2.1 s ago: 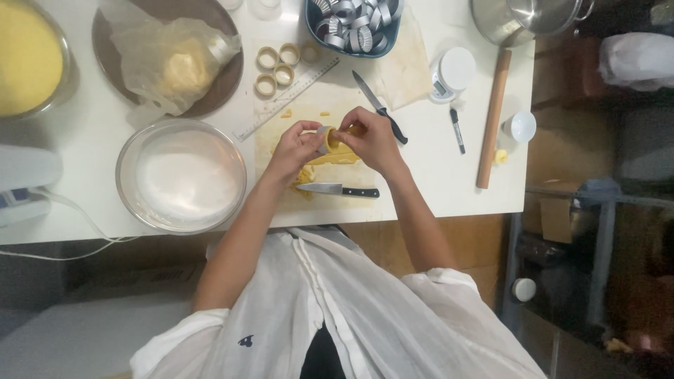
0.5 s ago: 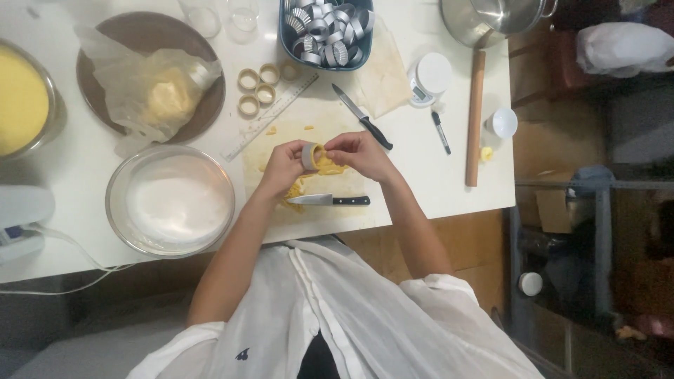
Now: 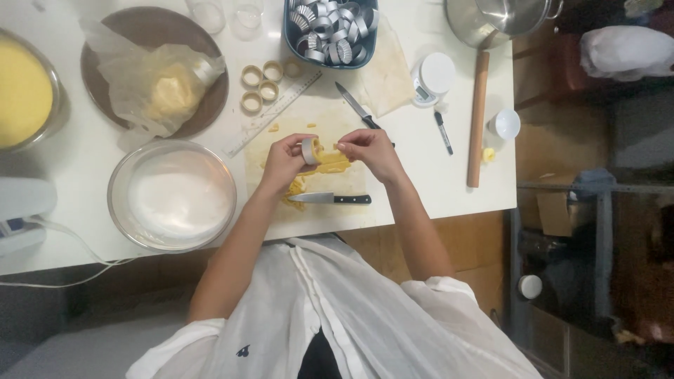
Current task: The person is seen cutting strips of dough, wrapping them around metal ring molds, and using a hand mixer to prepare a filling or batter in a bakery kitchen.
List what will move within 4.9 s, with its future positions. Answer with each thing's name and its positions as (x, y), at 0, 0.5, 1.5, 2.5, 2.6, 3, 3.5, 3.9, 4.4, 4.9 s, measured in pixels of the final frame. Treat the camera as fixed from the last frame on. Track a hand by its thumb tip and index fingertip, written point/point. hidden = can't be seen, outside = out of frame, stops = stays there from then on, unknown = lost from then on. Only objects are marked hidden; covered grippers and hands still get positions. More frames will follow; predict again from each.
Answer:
dough-lined metal ring mold: (311, 151) (317, 153) (317, 162) (320, 161) (314, 164) (322, 159) stops
left hand: (313, 153)/(317, 139) (312, 151)/(320, 140) (316, 160)/(317, 154) (306, 156)/(307, 158) (310, 153)/(312, 167) (320, 165)/(317, 171) (319, 166)/(317, 171) (320, 163)/(316, 173) (318, 161)/(320, 167) (314, 161)/(319, 168)
right hand: (340, 147)/(339, 146) (326, 154)/(327, 144) (324, 161)/(321, 156) (327, 159)/(320, 148) (326, 159)/(317, 148) (321, 158)/(318, 147) (315, 172)/(314, 143) stops

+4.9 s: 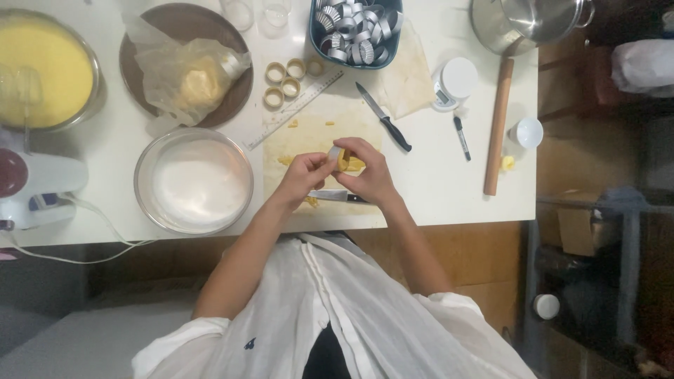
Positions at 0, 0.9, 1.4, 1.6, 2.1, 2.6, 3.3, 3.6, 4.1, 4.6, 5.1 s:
dough-lined metal ring mold: (337, 157) (314, 151) (303, 161) (309, 165) (315, 170) (316, 175) (316, 176) (317, 178) (319, 177) (313, 179) (314, 179)
left hand: (333, 160)/(337, 167) (319, 163)/(312, 154) (294, 165)/(291, 151) (306, 176)/(302, 153) (317, 183)/(310, 159) (308, 174)/(315, 161) (305, 174)/(311, 165) (307, 172)/(312, 169) (306, 174)/(312, 167) (301, 173)/(308, 169) (304, 174)/(311, 174)
right hand: (334, 170)/(336, 142) (358, 206)/(357, 196) (362, 204)/(365, 196) (363, 203)/(359, 198) (357, 204)/(357, 196) (360, 206)/(360, 198) (359, 208)/(358, 202) stops

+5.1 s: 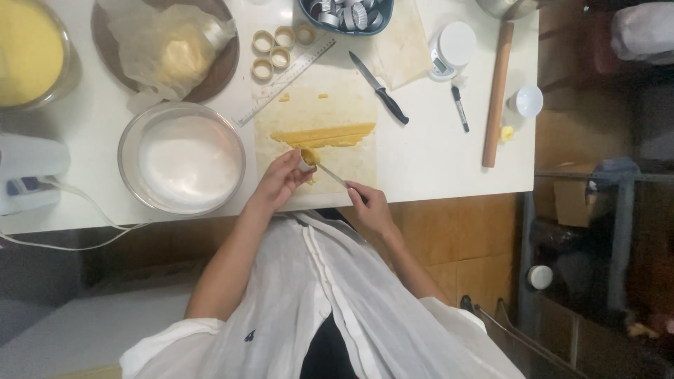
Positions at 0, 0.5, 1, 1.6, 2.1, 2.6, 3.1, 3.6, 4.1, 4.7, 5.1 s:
knife with riveted black handle: (344, 183) (342, 180) (344, 178) (343, 180) (343, 179) (344, 178) (342, 176) (347, 173) (348, 168) stops
left hand: (296, 155)/(303, 154) (290, 150)/(303, 155) (284, 147)/(306, 151) (293, 151)/(299, 145) (292, 150)/(300, 145) (295, 155)/(304, 149) (290, 151)/(302, 147) (281, 141)/(302, 148) (292, 144)/(305, 160) (306, 162)/(321, 157) (306, 162)/(320, 158)
right hand: (349, 190)/(348, 183) (351, 189)/(349, 181) (352, 188)/(346, 183) (348, 188)/(349, 180) (349, 186)/(349, 179) (351, 186)/(350, 178) (351, 185)/(351, 177) (349, 183)/(356, 171) (318, 177)/(324, 137) stops

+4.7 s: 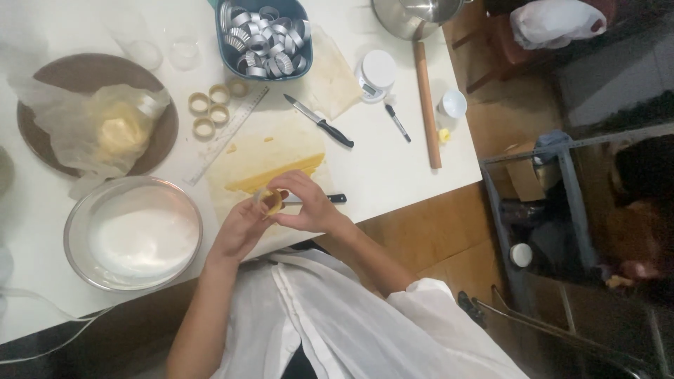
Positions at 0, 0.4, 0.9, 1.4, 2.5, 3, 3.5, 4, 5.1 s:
dough-lined metal ring mold: (269, 201) (273, 197) (277, 196) (277, 203) (278, 195) (271, 183) (257, 135) (248, 139) (248, 139)
knife with riveted black handle: (314, 200) (314, 200) (314, 200) (314, 200) (314, 200) (314, 200) (304, 203) (308, 215) (287, 151)
left hand: (260, 206)/(275, 198) (262, 206)/(275, 199) (261, 210)/(276, 201) (251, 209)/(274, 203) (268, 209)/(263, 200) (266, 190)/(258, 178) (258, 142)/(253, 120) (261, 182)/(263, 177) (259, 199)/(252, 181)
right hand: (276, 216)/(272, 186) (277, 214)/(270, 184) (273, 214)/(269, 183) (272, 219)/(268, 182) (276, 201)/(273, 172) (288, 193)/(290, 167) (315, 217)/(315, 200) (322, 221)/(320, 211) (296, 47)/(308, 30)

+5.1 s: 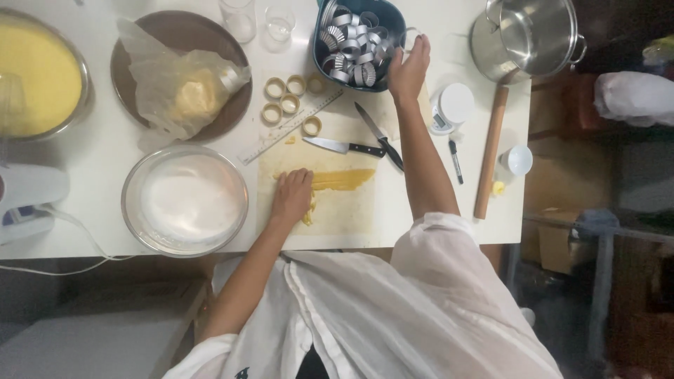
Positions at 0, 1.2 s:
empty metal ring mold: (412, 40) (341, 222)
left hand: (310, 191)/(309, 172) (312, 191)/(311, 188)
right hand: (392, 54)/(409, 40) (317, 195)/(319, 188)

